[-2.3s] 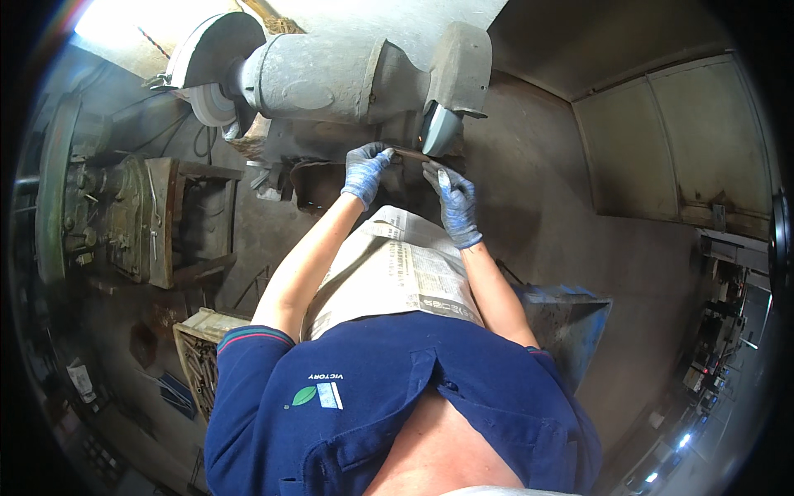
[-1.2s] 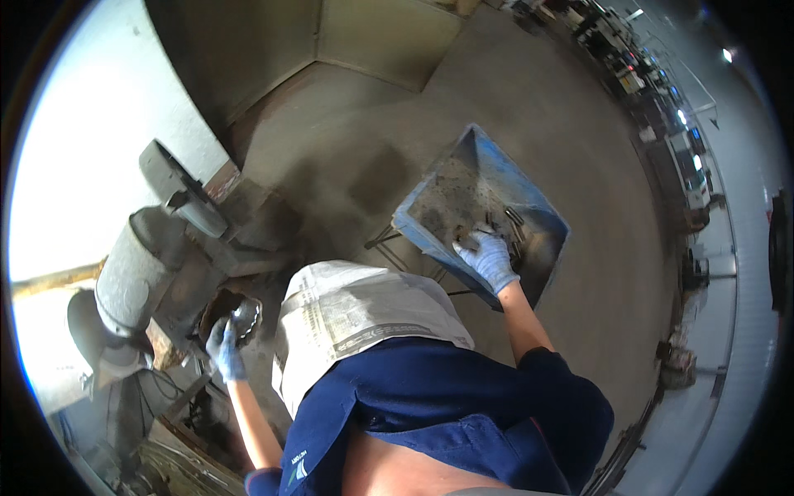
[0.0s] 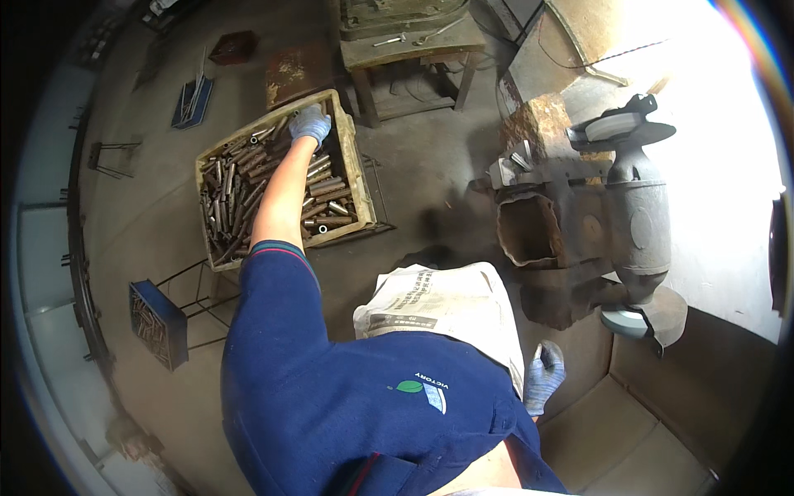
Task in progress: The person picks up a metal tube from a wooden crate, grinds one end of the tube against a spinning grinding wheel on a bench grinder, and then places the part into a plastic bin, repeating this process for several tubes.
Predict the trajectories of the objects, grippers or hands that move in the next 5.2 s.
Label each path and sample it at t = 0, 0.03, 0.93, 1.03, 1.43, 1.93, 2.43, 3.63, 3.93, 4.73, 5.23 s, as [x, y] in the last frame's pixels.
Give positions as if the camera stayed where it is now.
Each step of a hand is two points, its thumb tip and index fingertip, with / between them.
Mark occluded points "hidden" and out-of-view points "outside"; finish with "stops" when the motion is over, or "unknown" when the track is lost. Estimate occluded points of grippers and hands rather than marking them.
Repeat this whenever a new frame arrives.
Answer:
short brown metal tube with holes: hidden hidden [562, 305] [563, 318] [575, 332] [584, 331] [587, 324] [585, 319] [586, 303] [592, 327] [588, 322]
left hand: [327, 116]/[318, 112] [326, 117]/[318, 113] [561, 299]/[563, 293] [563, 307]/[565, 306] [576, 319]/[573, 320] [587, 308]/[584, 307] [584, 306]/[584, 305] [583, 301]/[582, 303] [585, 289]/[584, 290] [597, 305]/[592, 304] [585, 304]/[586, 303]
right hand: [541, 349]/[543, 343] [539, 350]/[542, 345] [541, 328]/[559, 321] [547, 336]/[564, 332] [558, 343]/[573, 346] [570, 351]/[578, 348] [574, 345]/[584, 340] [578, 337]/[580, 333] [579, 327]/[582, 320] [566, 350]/[587, 345] [574, 347]/[583, 339]

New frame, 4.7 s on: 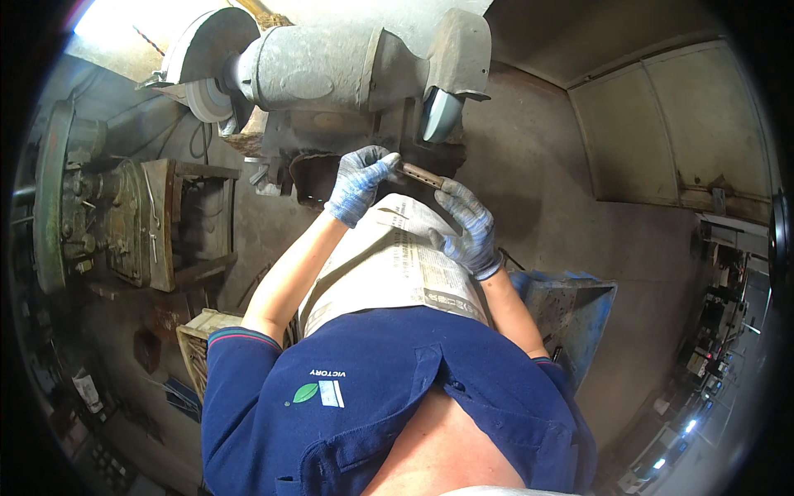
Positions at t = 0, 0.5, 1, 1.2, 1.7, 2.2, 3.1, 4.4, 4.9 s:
short brown metal tube with holes: [422, 175] [431, 161] [445, 151] [433, 149] [420, 146] [430, 149] [423, 184] hidden hidden
left hand: [398, 159]/[398, 163] [406, 160]/[408, 156] [424, 150]/[426, 147] [416, 147]/[418, 145] [400, 143]/[403, 143] [408, 143]/[411, 145] [393, 184]/[396, 171] [364, 214]/[366, 207] [228, 291]/[228, 287]
right hand: [431, 225]/[440, 192] [455, 189]/[450, 174] [471, 170]/[464, 161] [461, 168]/[455, 160] [450, 162]/[439, 158] [459, 161]/[445, 161] [430, 235]/[442, 204] [555, 327]/[561, 317] [547, 254]/[550, 242]

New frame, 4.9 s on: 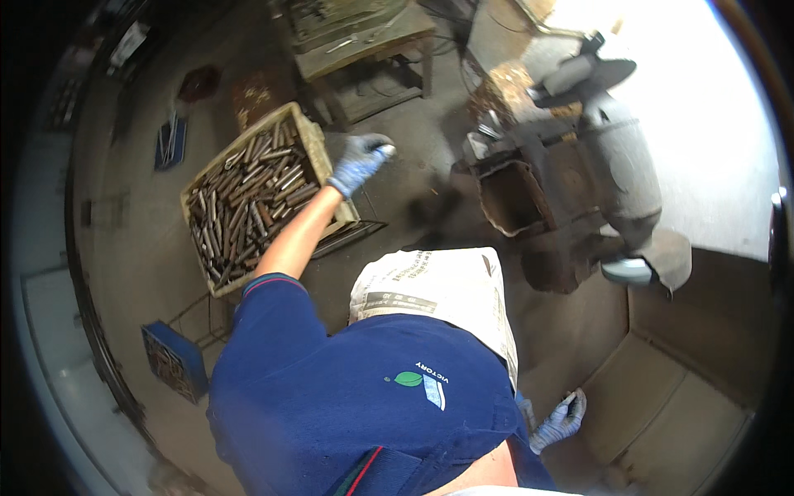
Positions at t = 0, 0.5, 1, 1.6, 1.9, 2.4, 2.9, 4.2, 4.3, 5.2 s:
short brown metal tube with holes: hidden hidden hidden [559, 256] [575, 283] [584, 288] [591, 278] [586, 260] [585, 254] [598, 280]
left hand: [388, 150]/[390, 148] [260, 164]/[266, 148] [260, 159]/[261, 155] [546, 242]/[553, 234] [566, 268]/[570, 263] [575, 268]/[576, 266] [586, 263]/[587, 263] [584, 244]/[582, 247] [582, 238]/[580, 241] [593, 258]/[591, 259]
right hand: [571, 395]/[577, 391] [572, 328]/[578, 320] [554, 336]/[561, 329] [540, 288]/[561, 274] [563, 304]/[576, 298] [572, 313]/[583, 305] [583, 303]/[590, 295] [582, 285]/[581, 277] [583, 281]/[581, 272] [582, 311]/[596, 301]

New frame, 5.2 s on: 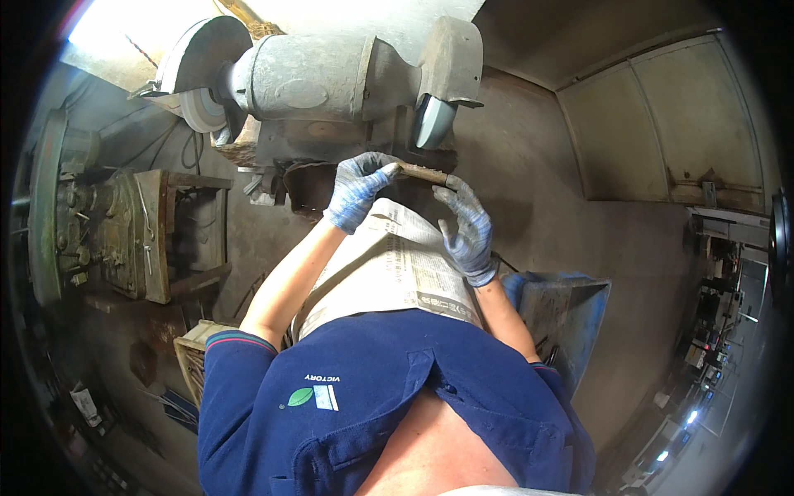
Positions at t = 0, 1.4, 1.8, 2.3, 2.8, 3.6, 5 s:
short brown metal tube with holes: [422, 172] [405, 151] [429, 158] [404, 155] [424, 201] [483, 231] hidden
left hand: [395, 166]/[398, 166] [384, 151]/[386, 150] [407, 153]/[408, 153] [380, 156]/[382, 153] [392, 204]/[396, 191] [409, 219]/[411, 206] [217, 383]/[215, 382]
right hand: [440, 216]/[442, 191] [433, 168]/[425, 163] [455, 167]/[444, 172] [438, 175]/[424, 170] [436, 259]/[447, 220] [482, 275]/[500, 254] [422, 220]/[419, 215]

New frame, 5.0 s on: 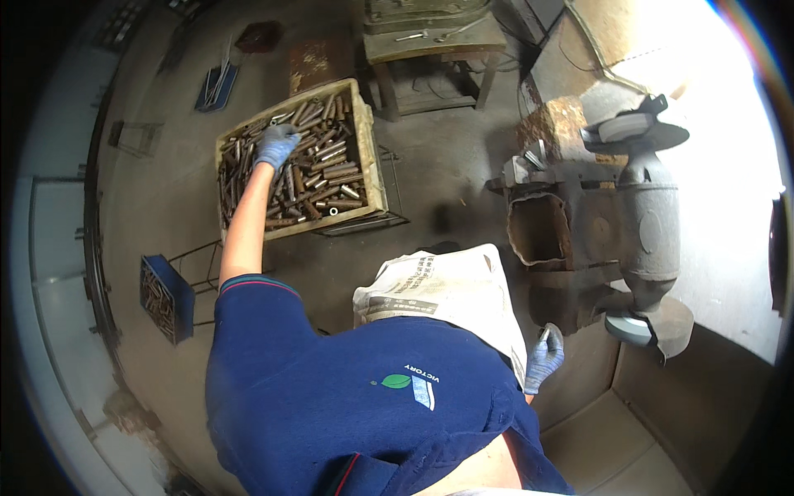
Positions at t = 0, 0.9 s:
left hand: [298, 133]/[296, 130] [328, 109]/[321, 106]

